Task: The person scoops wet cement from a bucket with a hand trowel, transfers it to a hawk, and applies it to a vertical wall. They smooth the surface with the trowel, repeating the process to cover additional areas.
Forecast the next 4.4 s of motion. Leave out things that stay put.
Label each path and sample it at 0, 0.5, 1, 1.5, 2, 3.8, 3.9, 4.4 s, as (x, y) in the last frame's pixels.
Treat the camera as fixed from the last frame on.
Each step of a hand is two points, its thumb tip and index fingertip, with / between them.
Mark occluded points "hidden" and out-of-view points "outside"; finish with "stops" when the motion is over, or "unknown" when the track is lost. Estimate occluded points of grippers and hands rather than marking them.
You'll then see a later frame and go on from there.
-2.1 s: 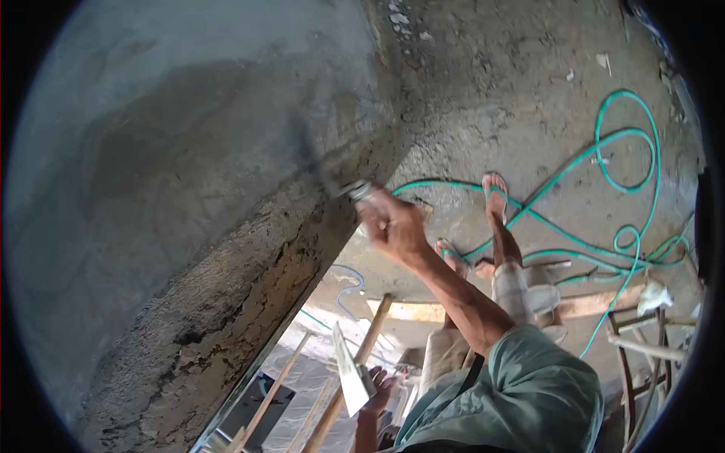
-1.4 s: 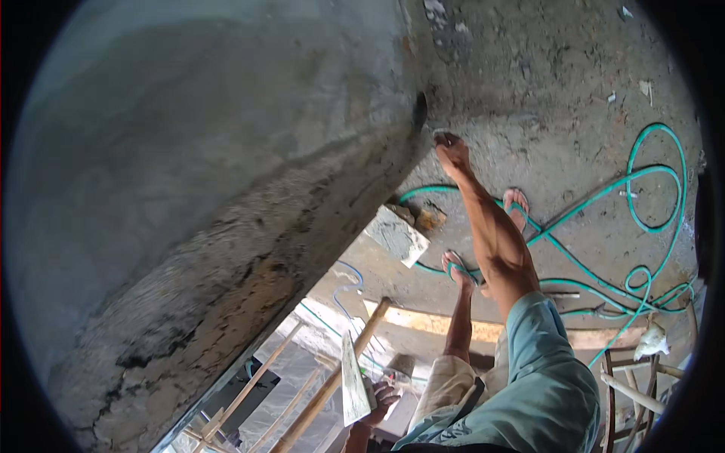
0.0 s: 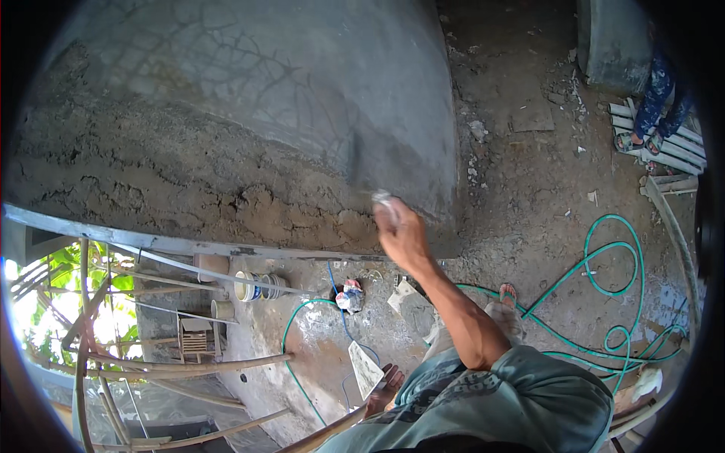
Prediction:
pointed steel trowel with pale handle: (362, 178) (322, 164) (547, 292) (505, 447) outside (526, 397) (526, 396) (528, 412)
long white plastering float (hawk): (365, 369) (373, 361) (373, 346) (385, 334) (396, 345) (363, 363) (364, 362) (407, 334)
left hand: (375, 373)/(388, 366) (383, 362)/(395, 355) (379, 354)/(392, 348) (385, 338)/(393, 340) (396, 345)/(402, 352) (364, 368)/(371, 372) (365, 368)/(372, 371) (403, 339)/(413, 341)
right hand: (378, 212)/(378, 204) (344, 200)/(348, 193) (548, 307)/(539, 304) (493, 448)/(492, 446) outside (511, 400)/(507, 404) (511, 400)/(507, 404) (514, 417)/(508, 420)

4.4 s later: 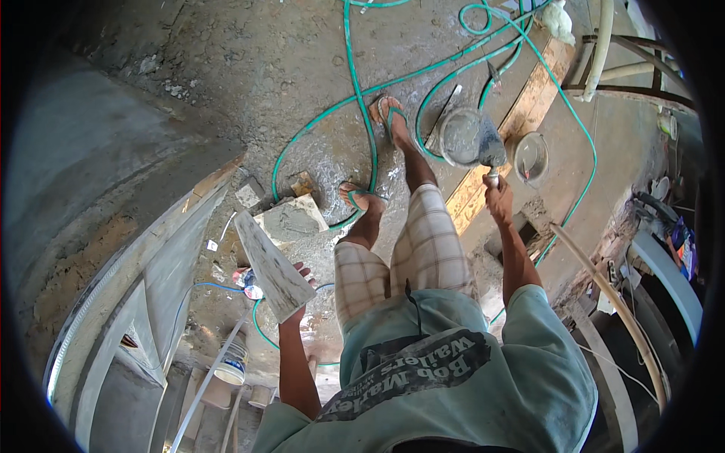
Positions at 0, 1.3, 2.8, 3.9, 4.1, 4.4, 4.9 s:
pointed steel trowel with pale handle: (492, 153) (457, 147) (464, 136) (458, 149) (468, 147) (466, 128) (430, 124)
long white plastering float (hawk): (273, 268) (332, 251) (330, 275) (363, 175) (380, 149) (393, 125) (398, 107)
left hand: (275, 278)/(289, 264) (329, 262)/(353, 258) (334, 283)/(354, 279) (353, 184)/(374, 185) (369, 163)/(380, 164) (379, 144)/(386, 146) (415, 127)/(424, 129)
right hand: (486, 175)/(486, 183) (467, 156)/(472, 151) (470, 152)/(472, 152) (458, 161)/(454, 164) (465, 161)/(459, 164) (478, 158)/(465, 158) (436, 165)/(444, 141)

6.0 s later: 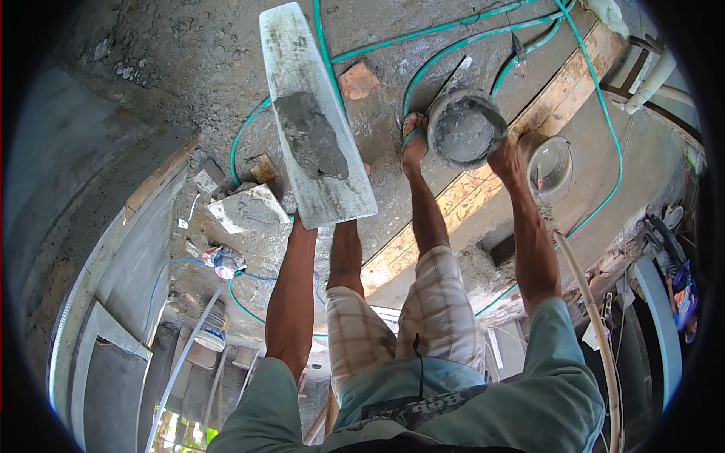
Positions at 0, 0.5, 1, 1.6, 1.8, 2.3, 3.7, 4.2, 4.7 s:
pointed steel trowel with pale handle: (492, 140) (479, 122) (469, 137) (481, 120) (473, 126) (481, 142) (509, 136) (488, 147) (471, 151)
long white plastering float (hawk): (314, 119) (316, 129) (306, 132) (302, 138) (301, 136) (286, 144) (318, 146) (317, 154) (321, 148)
left hand: (305, 171)/(329, 166) (324, 157)/(347, 156) (313, 160)/(342, 156) (307, 164)/(335, 165) (308, 165)/(335, 163) (298, 171)/(322, 169) (326, 171)/(350, 171) (326, 180)/(346, 180) (320, 175)/(347, 177)
right hand: (500, 150)/(500, 144) (478, 145)/(482, 142) (480, 169)/(486, 164) (482, 144)/(484, 144) (472, 151)/(474, 152) (491, 174)/(493, 169) (504, 163)/(506, 160) (475, 169)/(477, 166) (453, 172)/(457, 171)

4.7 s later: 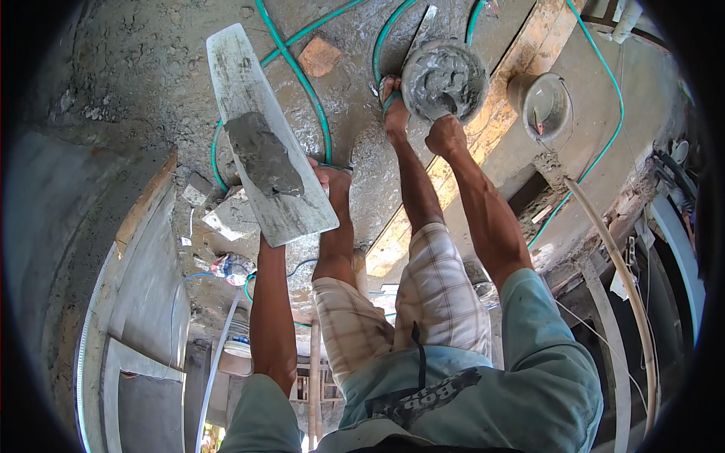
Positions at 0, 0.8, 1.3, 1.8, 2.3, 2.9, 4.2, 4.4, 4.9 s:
pointed steel trowel with pale handle: (446, 104) (415, 102) (419, 102) (419, 102) (424, 92) (461, 72) (481, 30) stops
long white plastering float (hawk): (267, 139) (259, 143) (278, 133) (278, 134) (277, 133) (279, 124) (296, 108) stops
gray bucket of wet cement: (444, 83) (444, 83) (444, 83) (444, 83) (436, 79) (457, 71) (459, 54) stops
left hand: (272, 168)/(304, 163) (269, 170)/(304, 165) (294, 156)/(320, 158) (292, 155)/(316, 153) (291, 152)/(318, 149) (285, 142)/(315, 145) (308, 134)/(334, 126) stops
right hand: (432, 132)/(437, 130) (432, 110)/(442, 120) (458, 128)/(469, 121) (413, 129)/(475, 105) (416, 97)/(430, 94) (456, 68)/(468, 71) (486, 13)/(495, 27) stops

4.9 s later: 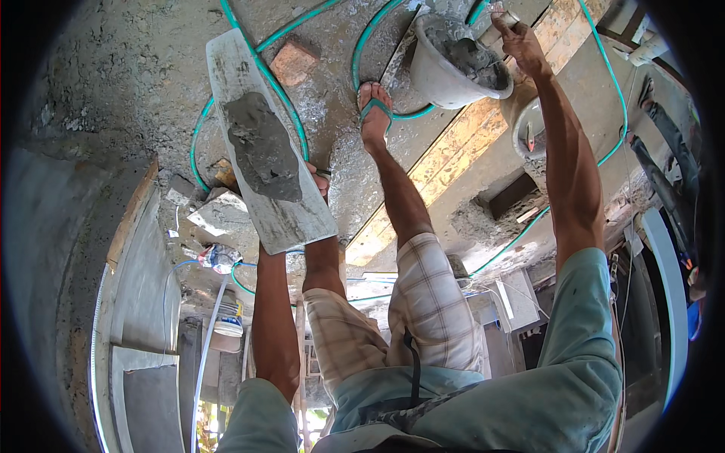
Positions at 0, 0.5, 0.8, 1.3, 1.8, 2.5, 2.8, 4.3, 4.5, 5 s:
pointed steel trowel with pale handle: (488, 40) (484, 63) (466, 97) (451, 129) (432, 140) (432, 140) (432, 140) hidden hidden hidden
long white plastering float (hawk): (265, 146) (239, 120) (208, 140) (191, 164) (195, 174) (170, 237) (142, 307) hidden (76, 409) (87, 426)
gray bucket of wet cement: (459, 62) (456, 71) (453, 89) (442, 104) (438, 105) (438, 105) (438, 105) hidden hidden hidden
left hand: (277, 180)/(308, 165) (258, 151)/(301, 147) (243, 174)/(284, 162) (214, 197)/(255, 181) (220, 204)/(258, 191) (199, 284)/(224, 264) (173, 327)/(184, 316) unknown
right hand: (494, 22)/(503, 38) (494, 47)/(501, 65) (476, 89)/(478, 91) (448, 133)/(452, 131) (426, 159)/(443, 146) (420, 236)/(417, 222) (243, 320)/(235, 297) unknown

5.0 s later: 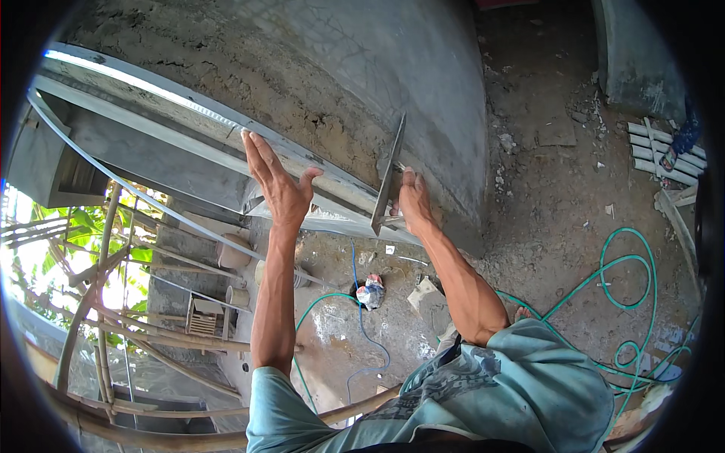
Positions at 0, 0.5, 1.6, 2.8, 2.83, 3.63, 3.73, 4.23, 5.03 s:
long white plastering float (hawk): (389, 176) (356, 188) (364, 201) (395, 197) (391, 194) (405, 197) (391, 206) (407, 198) (405, 186)
right hand: (409, 168)/(402, 182) (370, 190)/(377, 200) (389, 197)/(380, 214) (414, 193)/(407, 211) (410, 189)/(402, 207) (421, 197)/(427, 200) (404, 211)/(407, 215) (424, 194)/(415, 207) (421, 182)/(424, 186)

